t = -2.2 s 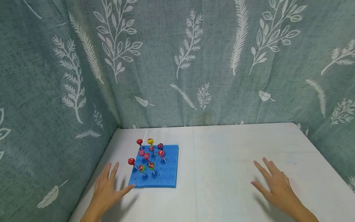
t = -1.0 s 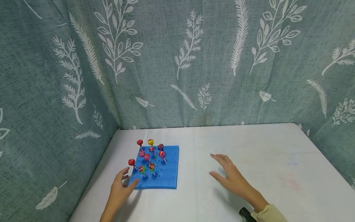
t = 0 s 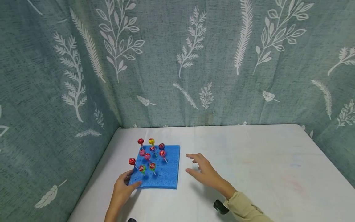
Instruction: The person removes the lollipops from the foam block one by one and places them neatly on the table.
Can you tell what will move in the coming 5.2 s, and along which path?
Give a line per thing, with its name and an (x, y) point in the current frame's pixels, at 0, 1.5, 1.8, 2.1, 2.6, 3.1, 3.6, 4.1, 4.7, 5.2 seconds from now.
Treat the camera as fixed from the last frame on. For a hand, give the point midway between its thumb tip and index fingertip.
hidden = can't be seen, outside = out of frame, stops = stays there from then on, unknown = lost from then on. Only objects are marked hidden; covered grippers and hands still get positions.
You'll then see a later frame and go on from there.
pink lollipop: (163, 154) (161, 157) (160, 156) (161, 156) (163, 152) (170, 149) (177, 146) (182, 143) (188, 140) (188, 137)
right hand: (181, 161) (155, 158) (156, 157) (155, 155) (157, 151) (164, 148) (171, 145) (175, 141) (181, 138) (182, 135)

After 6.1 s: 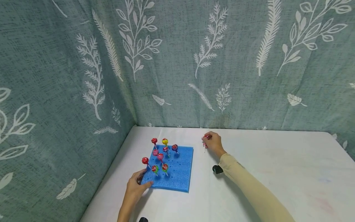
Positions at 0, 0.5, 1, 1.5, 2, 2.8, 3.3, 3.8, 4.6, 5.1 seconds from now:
right hand: (199, 137) (199, 138) (199, 138) (199, 138) (200, 138) (200, 136) (192, 138) (185, 142) (173, 144) (169, 145)

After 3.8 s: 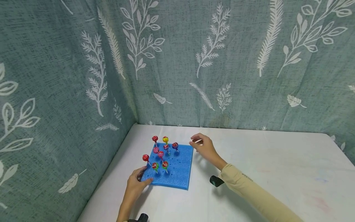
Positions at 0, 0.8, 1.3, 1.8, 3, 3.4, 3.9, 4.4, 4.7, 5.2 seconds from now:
purple lollipop: (175, 146) (175, 146) (175, 146) (175, 146) (177, 147) (177, 144) (177, 142) (184, 143) (188, 142) (194, 140)
right hand: (186, 140) (174, 142) (170, 143) (170, 145) (171, 146) (171, 143) (172, 141) (179, 141) (183, 140) (188, 137)

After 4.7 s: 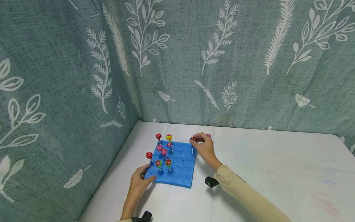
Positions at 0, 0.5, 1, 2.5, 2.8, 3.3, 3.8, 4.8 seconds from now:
purple lollipop: (192, 141) (198, 139) (203, 138) (218, 137) (219, 137) stops
right hand: (187, 139) (192, 136) (197, 134) (212, 133) (213, 134) (213, 136) (213, 137) (215, 135)

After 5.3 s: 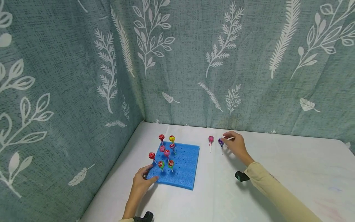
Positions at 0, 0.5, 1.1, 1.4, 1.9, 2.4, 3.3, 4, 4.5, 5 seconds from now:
right hand: (217, 136) (212, 138) (205, 141) (202, 142) (196, 142) (189, 142) (178, 141) (171, 138) (166, 138) (168, 141)

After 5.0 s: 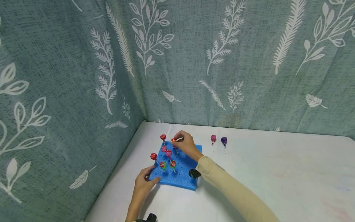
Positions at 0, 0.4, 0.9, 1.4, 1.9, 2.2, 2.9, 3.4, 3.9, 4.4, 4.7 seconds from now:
yellow lollipop: (173, 141) (174, 141) (174, 141) (177, 137) (184, 136) (188, 136) (195, 138) (204, 138) (213, 137) (221, 137) (225, 138)
right hand: (169, 141) (169, 140) (167, 141) (171, 135) (177, 134) (182, 133) (189, 135) (198, 134) (207, 132) (215, 132) (220, 132)

